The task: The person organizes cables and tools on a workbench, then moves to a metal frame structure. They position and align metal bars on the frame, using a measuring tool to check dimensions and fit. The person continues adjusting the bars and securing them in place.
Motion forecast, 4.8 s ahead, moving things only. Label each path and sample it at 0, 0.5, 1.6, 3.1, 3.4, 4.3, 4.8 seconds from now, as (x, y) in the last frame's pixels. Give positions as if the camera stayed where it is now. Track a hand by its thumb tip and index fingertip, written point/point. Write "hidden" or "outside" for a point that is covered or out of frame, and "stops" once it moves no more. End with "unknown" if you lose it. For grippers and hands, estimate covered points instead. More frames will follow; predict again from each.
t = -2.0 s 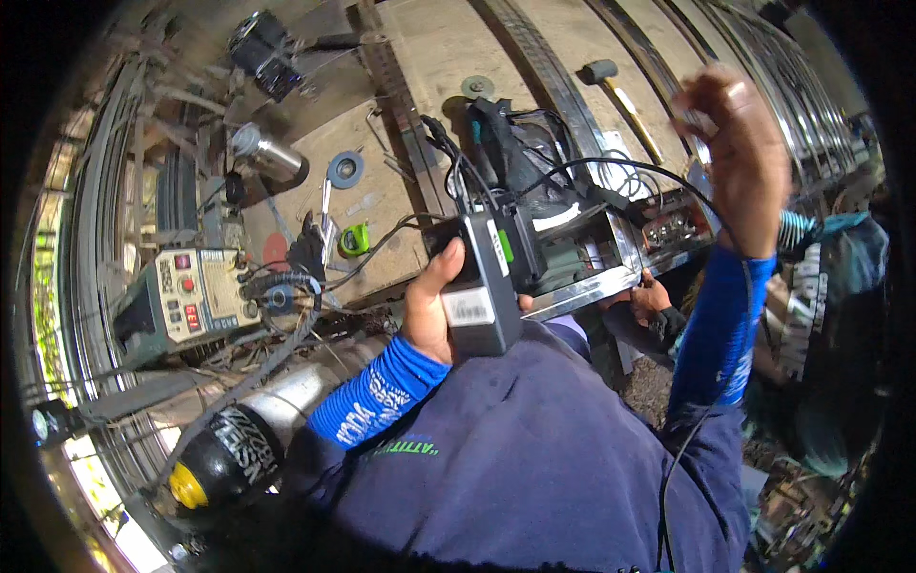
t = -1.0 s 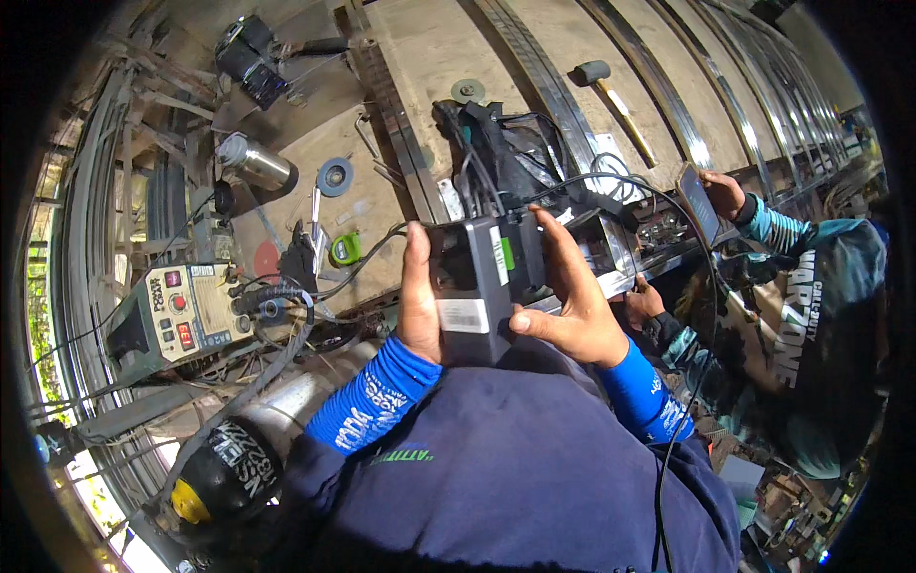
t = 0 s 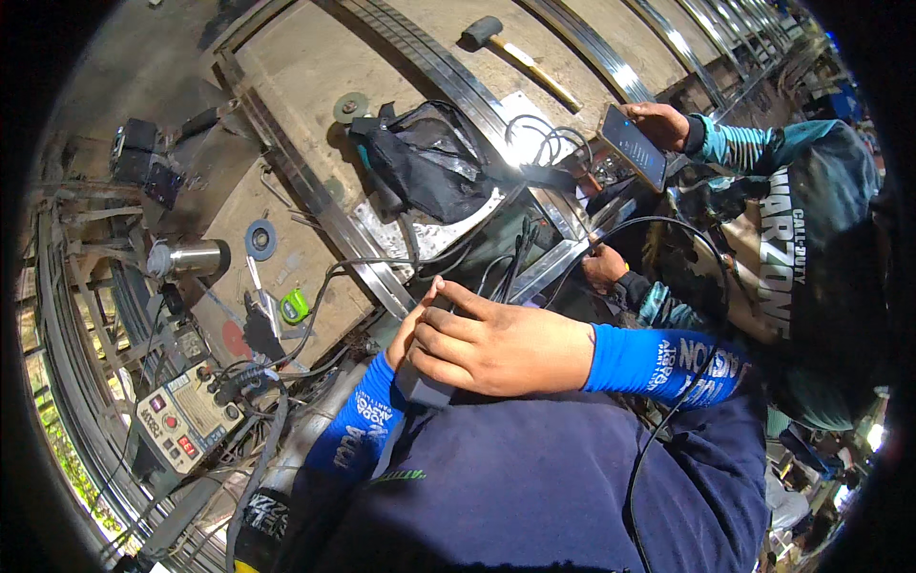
black electronic box with power bank and cables: (437, 358) (486, 270) (454, 213) (453, 207) (450, 207) (441, 174) (468, 194)
black zippered waist bag: (418, 168) (418, 168) (422, 208) (422, 222) (415, 212) (450, 207) (460, 208)
left hand: (431, 286)/(469, 285) (427, 173)/(430, 175) (407, 247)/(412, 238) (382, 191)/(380, 194) (374, 179)/(371, 198) (462, 243)/(450, 242) (469, 257)/(465, 255)
right hand: (456, 368)/(422, 346) (535, 310)/(487, 236) (488, 228)/(460, 182) (441, 216)/(424, 203) (438, 212)/(433, 213) (427, 162)/(423, 173) (447, 185)/(447, 195)

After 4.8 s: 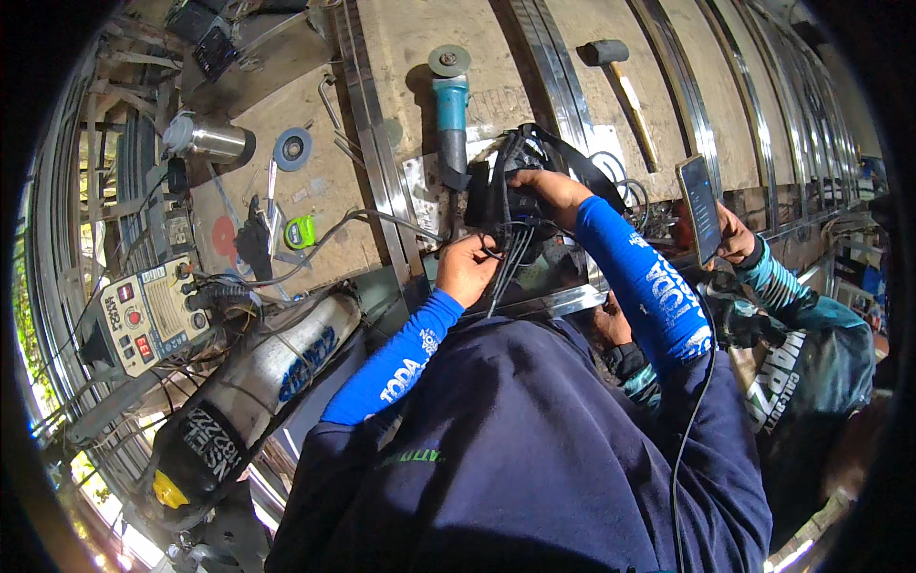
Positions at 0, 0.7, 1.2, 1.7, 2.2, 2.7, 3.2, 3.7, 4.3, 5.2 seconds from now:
black electronic box with power bank and cables: (524, 201) (521, 209) (515, 211) (523, 204) (519, 203) (512, 212) (508, 212) (502, 201) (506, 195) hidden
black zippered waist bag: (508, 208) (510, 209) (505, 209) (503, 212) (500, 215) (492, 224) (492, 219) (487, 210) (490, 210) (498, 227)
left hand: (495, 257)/(492, 254) (504, 271)/(494, 262) (504, 240)/(483, 246) (494, 262)/(489, 256) (498, 262)/(498, 251) (501, 270)/(481, 263) (499, 267)/(486, 257) (492, 264)/(483, 253) (495, 262)/(482, 252) (492, 238)/(506, 213)
right hand: (509, 183)/(503, 191) (502, 184)/(544, 177) (503, 189)/(550, 179) (514, 164)/(519, 176) (508, 192)/(500, 190) (493, 205)/(501, 203) (494, 206)/(506, 206) (491, 205)/(518, 204) (498, 203)/(533, 190) (533, 230)/(542, 222)

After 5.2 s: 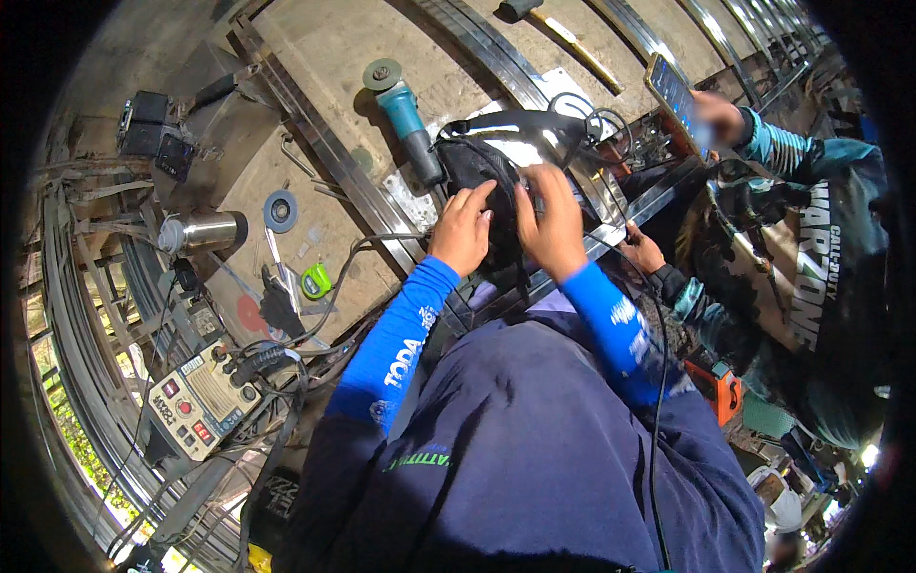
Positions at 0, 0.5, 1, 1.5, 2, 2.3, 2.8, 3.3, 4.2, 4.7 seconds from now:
black zippered waist bag: (490, 203) (492, 202) (492, 198) (492, 196) (498, 195) (495, 201) (490, 196) (489, 192) (479, 173) (468, 164)
left hand: (490, 217)/(493, 188) (497, 213)/(499, 189) (501, 215)/(501, 184) (507, 215)/(469, 163) (509, 202)/(472, 138) (458, 124)/(450, 127) (448, 125)/(451, 120) (496, 153)/(505, 138) (472, 158)/(473, 153) (475, 166)/(462, 146)
right hand: (521, 191)/(527, 180) (589, 207)/(573, 206) (483, 140)/(467, 133) (444, 135)/(436, 130) (472, 122)/(472, 118) (474, 119)/(472, 116) (523, 157)/(520, 157) (524, 175)/(521, 180) (485, 225)/(517, 200) (491, 199)/(493, 198)

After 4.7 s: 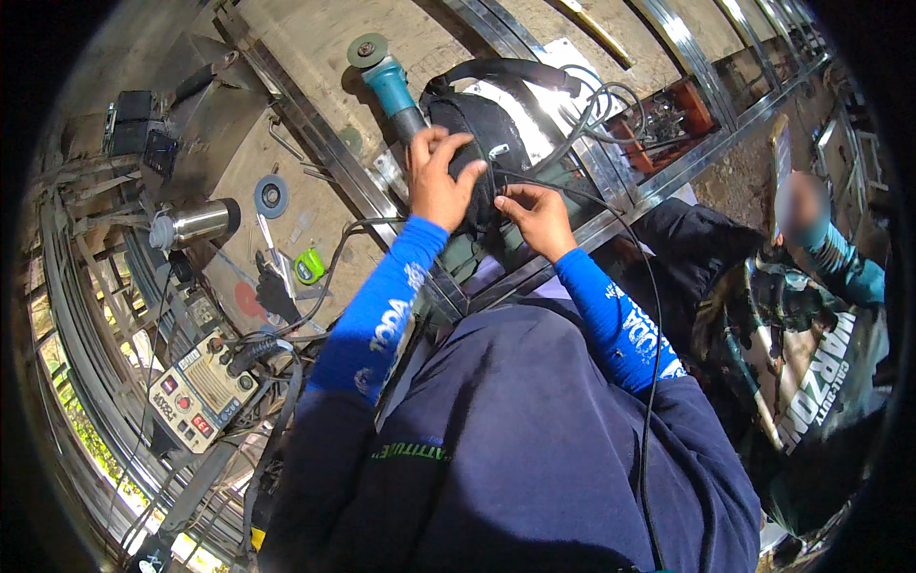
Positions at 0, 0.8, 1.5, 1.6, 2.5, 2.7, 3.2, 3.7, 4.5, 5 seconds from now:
black zippered waist bag: (475, 160) (475, 157) (487, 170) (487, 169) (488, 167) (488, 159) (488, 154) (488, 157) (488, 166) (491, 184)
left hand: (481, 167)/(468, 143) (493, 188)/(485, 186) (494, 218)/(484, 210) (492, 231)/(480, 226) (497, 198)/(484, 175) (506, 183)/(488, 167) (492, 176)/(472, 156) (486, 182)/(462, 148) (476, 174)/(471, 169) (448, 178)/(442, 184)
right hand: (497, 201)/(501, 197) (494, 187)/(498, 185) (491, 259)/(504, 248) (492, 257)/(503, 248) (509, 197)/(512, 188) (511, 193)/(514, 182) (512, 189)/(516, 180) (509, 177)/(515, 167) (505, 173)/(504, 151) (511, 120)/(499, 104)

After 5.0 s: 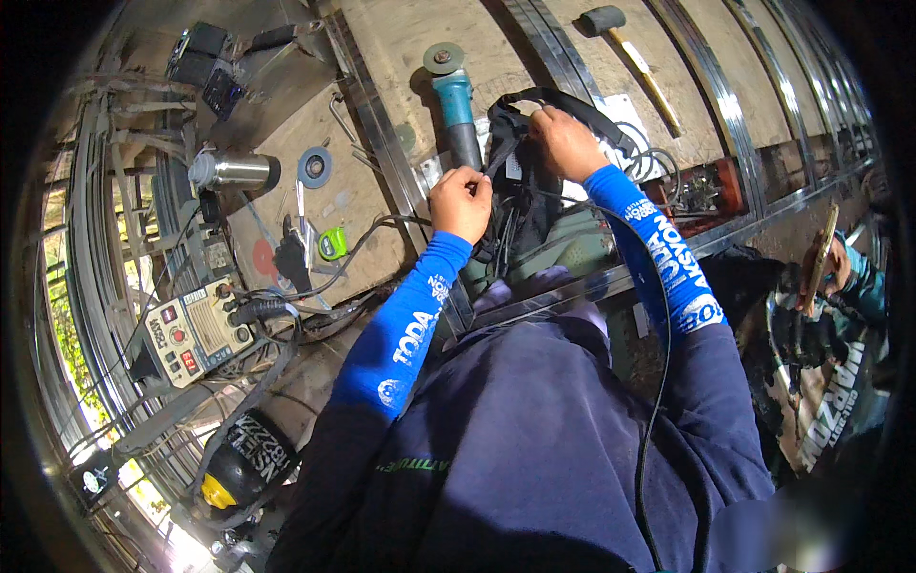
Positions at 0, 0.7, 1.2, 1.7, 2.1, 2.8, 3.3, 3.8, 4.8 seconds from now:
black electronic box with power bank and cables: (532, 158) (507, 172) (521, 151) (516, 185) (523, 188) (519, 185) (523, 186) (523, 186) hidden
left hand: (485, 180)/(478, 184) (464, 185)/(463, 191) (470, 187)/(465, 184) (483, 187)/(475, 190) (501, 204)/(495, 203) (514, 216)/(505, 211) (490, 249)/(494, 237) (513, 277)/(512, 271) (531, 279)/(526, 276)
right hand: (548, 142)/(540, 125) (526, 181)/(502, 178) (535, 172)/(519, 133) (520, 183)/(539, 193) (513, 182)/(544, 174) (529, 186)/(539, 166) (524, 217)/(545, 217) (538, 275)/(537, 264) (548, 188)/(547, 197)

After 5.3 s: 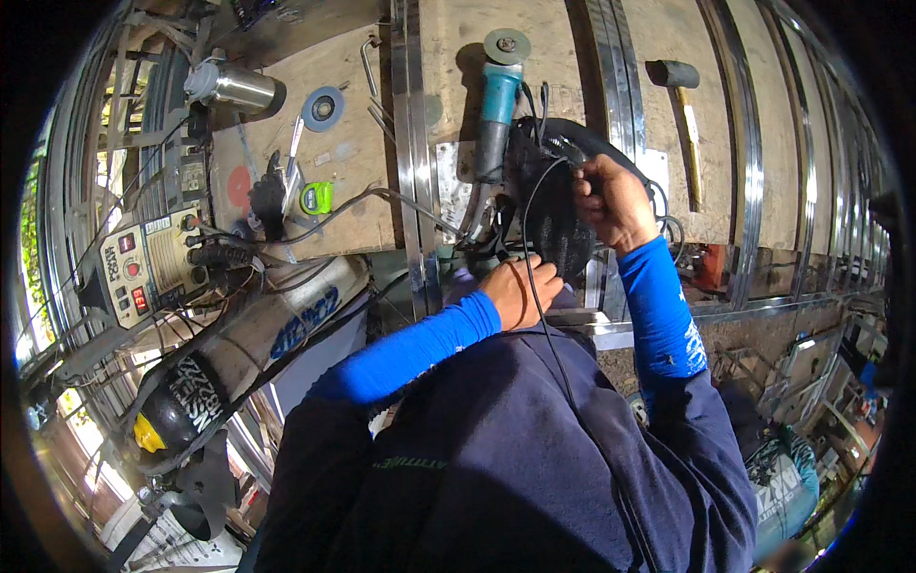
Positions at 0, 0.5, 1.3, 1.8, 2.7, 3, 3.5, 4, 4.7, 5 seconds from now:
black zippered waist bag: (552, 201) (569, 174) (564, 194) (561, 196) (560, 193) (561, 193) (560, 193) (561, 191) (590, 203) (564, 211)
left hand: (545, 298)/(542, 292) (514, 142)/(509, 130) (542, 146)/(530, 116) (530, 171)/(540, 163) (544, 167)/(559, 161) (551, 164)/(563, 162) (557, 180)/(563, 168) (554, 162)/(551, 155) (517, 154)/(513, 130) (532, 178)/(555, 184)
right hand: (584, 162)/(581, 175) (598, 175)/(606, 192) (587, 174)/(581, 185) (579, 176)/(573, 189) (576, 180)/(571, 186) (580, 171)/(569, 179) (565, 184)/(565, 183) (572, 200)/(578, 194) (621, 211)/(622, 208) (578, 249)/(586, 238)

